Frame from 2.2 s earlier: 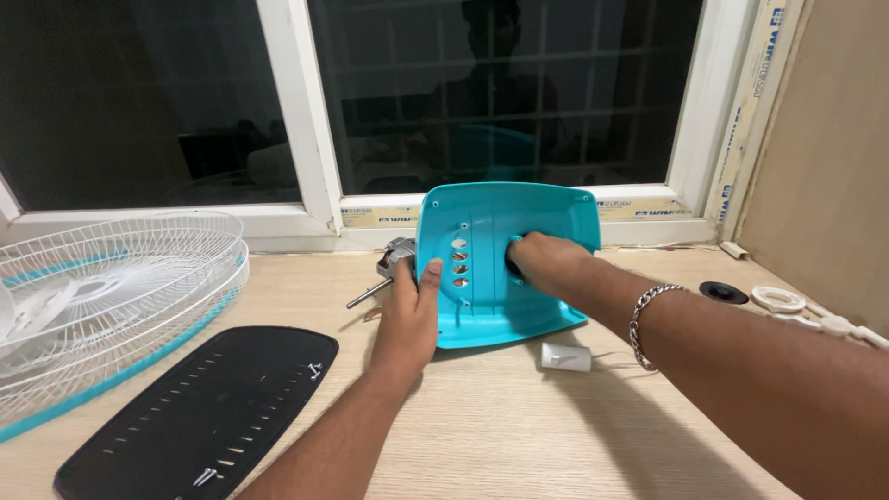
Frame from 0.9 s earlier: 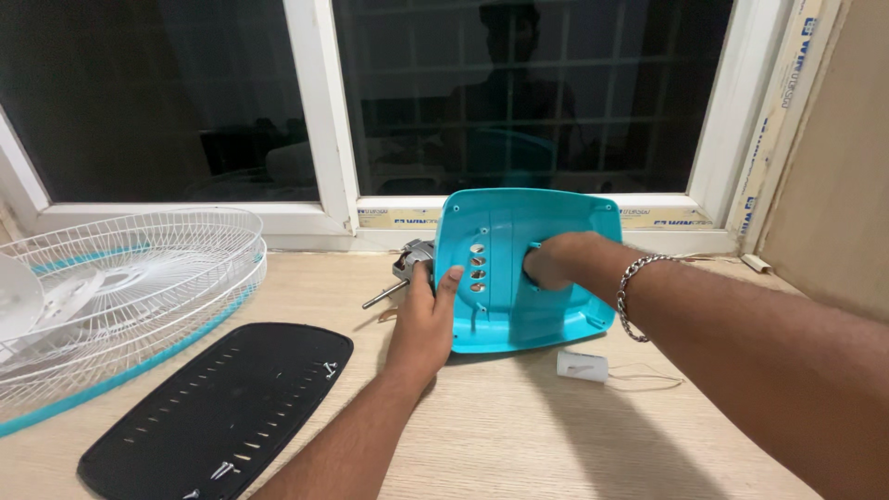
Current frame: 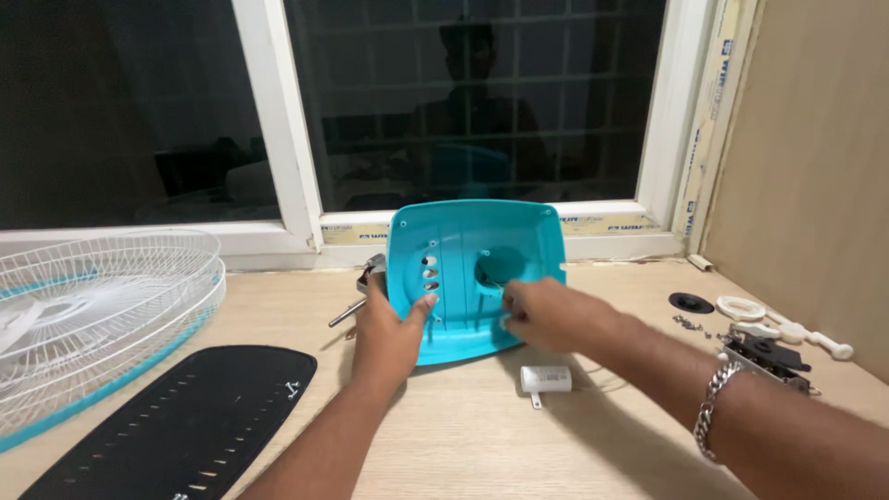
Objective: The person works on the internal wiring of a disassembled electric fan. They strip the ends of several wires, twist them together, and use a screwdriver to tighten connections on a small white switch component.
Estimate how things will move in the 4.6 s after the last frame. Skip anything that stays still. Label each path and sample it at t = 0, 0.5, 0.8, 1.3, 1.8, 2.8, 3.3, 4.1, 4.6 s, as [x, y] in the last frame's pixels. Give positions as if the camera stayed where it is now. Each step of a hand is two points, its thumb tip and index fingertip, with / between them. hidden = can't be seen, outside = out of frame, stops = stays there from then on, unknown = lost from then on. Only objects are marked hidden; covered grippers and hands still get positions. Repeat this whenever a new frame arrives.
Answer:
green-handled screwdriver: hidden hidden hidden hidden hidden [657, 337] [672, 351] [570, 244] [544, 283]
bundle of thin fan wires: [497, 285] [502, 279] [501, 272] [528, 277] [528, 276] [492, 256] [490, 280] [479, 281] [491, 287]
left hand: [433, 295]/[402, 272] [436, 294]/[405, 271] [434, 291]/[399, 268] [433, 291]/[394, 277] [415, 294]/[353, 230] [494, 267]/[502, 297] [499, 276]/[494, 274] [480, 259]/[495, 262] [490, 261]/[496, 251]
right hand: [503, 324]/[508, 308] [510, 315]/[509, 288] [516, 284]/[511, 281] [549, 298]/[538, 292] [547, 296]/[538, 279] [608, 287]/[634, 292] [644, 330]/[652, 324] [593, 256]/[576, 270] [547, 271]/[516, 297]

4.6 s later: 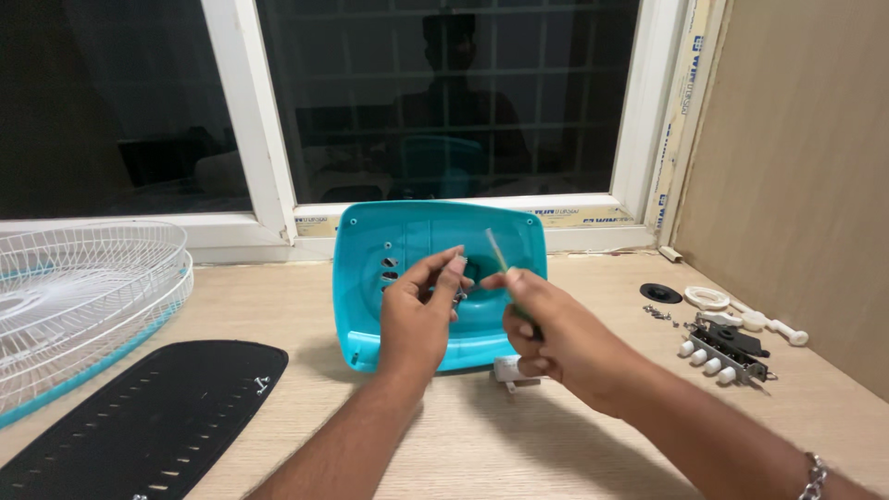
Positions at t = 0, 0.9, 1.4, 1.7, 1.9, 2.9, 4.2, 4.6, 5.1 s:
green-handled screwdriver: [511, 282] [499, 300] [500, 300] [499, 300] [499, 301] [502, 293] hidden hidden hidden
bundle of thin fan wires: [461, 286] [474, 286] [476, 289] [475, 293] [476, 293] [483, 280] [462, 293] [461, 296] [467, 303]
left hand: [460, 260]/[467, 251] [477, 271]/[479, 258] [481, 272]/[480, 258] [478, 269]/[485, 263] [476, 268]/[487, 266] [486, 274]/[490, 267] [463, 272]/[459, 268] [455, 288]/[455, 282] [444, 280]/[444, 277]
right hand: [515, 271]/[485, 296] [504, 289]/[478, 316] [505, 285]/[478, 316] [504, 287]/[477, 313] [504, 288]/[477, 315] [505, 289]/[493, 319] [580, 304]/[579, 297] [541, 279]/[539, 260] [462, 284]/[458, 273]

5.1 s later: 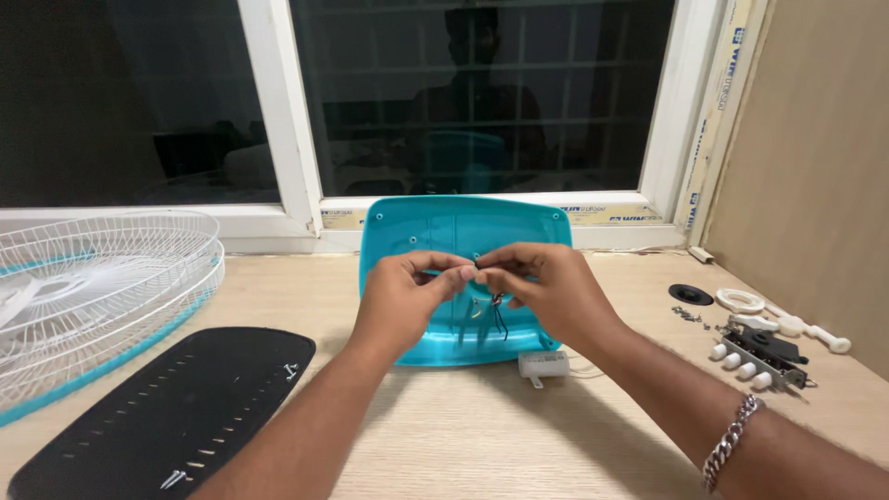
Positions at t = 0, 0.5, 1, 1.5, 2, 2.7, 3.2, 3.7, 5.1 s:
left hand: [468, 274]/[468, 271] [467, 260]/[461, 268] [454, 257]/[469, 297] [469, 284]/[467, 285] [461, 281]/[467, 313] [478, 298]/[472, 305] [471, 264]/[480, 300] [483, 289]/[476, 291] [456, 262]/[461, 264]
right hand: [486, 278]/[481, 268] [486, 289]/[483, 278] [491, 299]/[485, 282] [488, 303]/[489, 295] [491, 303]/[490, 295] [496, 301]/[494, 301] [506, 293]/[497, 280] [499, 299]/[497, 292] [510, 280]/[501, 269]

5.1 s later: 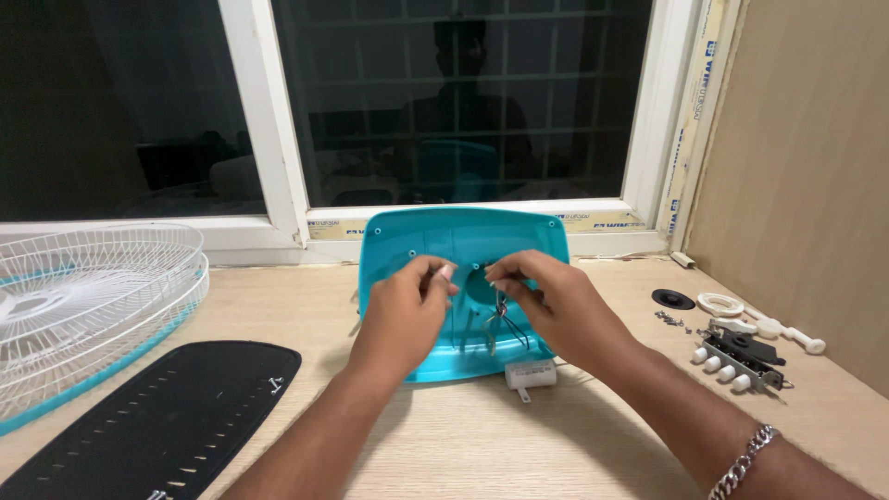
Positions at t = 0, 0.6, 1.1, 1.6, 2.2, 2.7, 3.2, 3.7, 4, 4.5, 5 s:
green-handled screwdriver: hidden hidden hidden hidden hidden [607, 342] [582, 237] [471, 313] [508, 283] stops
bundle of thin fan wires: [499, 307] [504, 304] [515, 297] [510, 291] [503, 300] [498, 299] [489, 302] [493, 287] [495, 307] stops
left hand: [448, 271]/[453, 273] [498, 279]/[494, 283] [512, 288]/[505, 266] [505, 284]/[510, 265] [508, 297]/[510, 286] [503, 282]/[506, 280] [497, 275]/[495, 268] [488, 274]/[485, 272] [492, 271]/[494, 260] stops
right hand: [501, 288]/[492, 278] [520, 273]/[523, 257] [523, 270]/[528, 262] [522, 276]/[521, 271] [527, 282]/[527, 267] [593, 344]/[608, 335] [580, 207]/[558, 215] [480, 326]/[468, 324] [509, 288]/[495, 281] [509, 287]/[492, 270] [507, 290]/[494, 269]

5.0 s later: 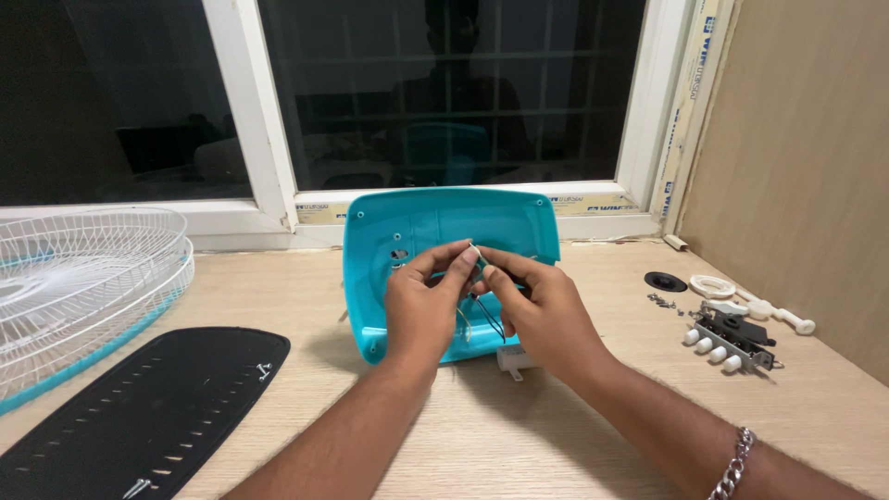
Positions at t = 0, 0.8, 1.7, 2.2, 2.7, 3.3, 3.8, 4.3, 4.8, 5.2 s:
green-handled screwdriver: [489, 271] [484, 269] [550, 233] [591, 292] [603, 304] [625, 329] stops
left hand: [470, 254]/[471, 245] [465, 256]/[472, 251] [452, 253]/[458, 258] [447, 249]/[458, 257] [453, 251]/[459, 253] [460, 256]/[462, 257] [471, 255]/[473, 259] [468, 264]/[473, 266] [439, 246]/[455, 258] [458, 256]/[464, 293]
right hand: [490, 274]/[476, 253] [485, 274]/[476, 255] [540, 237]/[536, 215] [593, 304]/[595, 296] [602, 246]/[612, 225] [587, 355]/[599, 330] [536, 333]/[533, 306] [483, 279]/[479, 265] [477, 272]/[472, 264] [478, 282]/[469, 262]

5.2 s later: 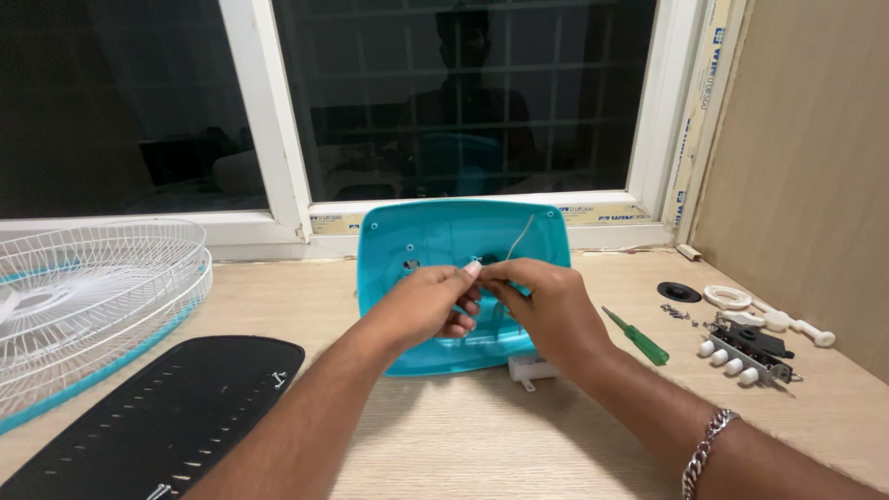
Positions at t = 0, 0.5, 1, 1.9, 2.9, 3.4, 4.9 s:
left hand: [473, 263]/[479, 300] [469, 275]/[465, 287] [452, 245]/[464, 292] [457, 265]/[458, 291] [465, 259]/[472, 292] [477, 270]/[487, 292] [466, 271]/[485, 300]

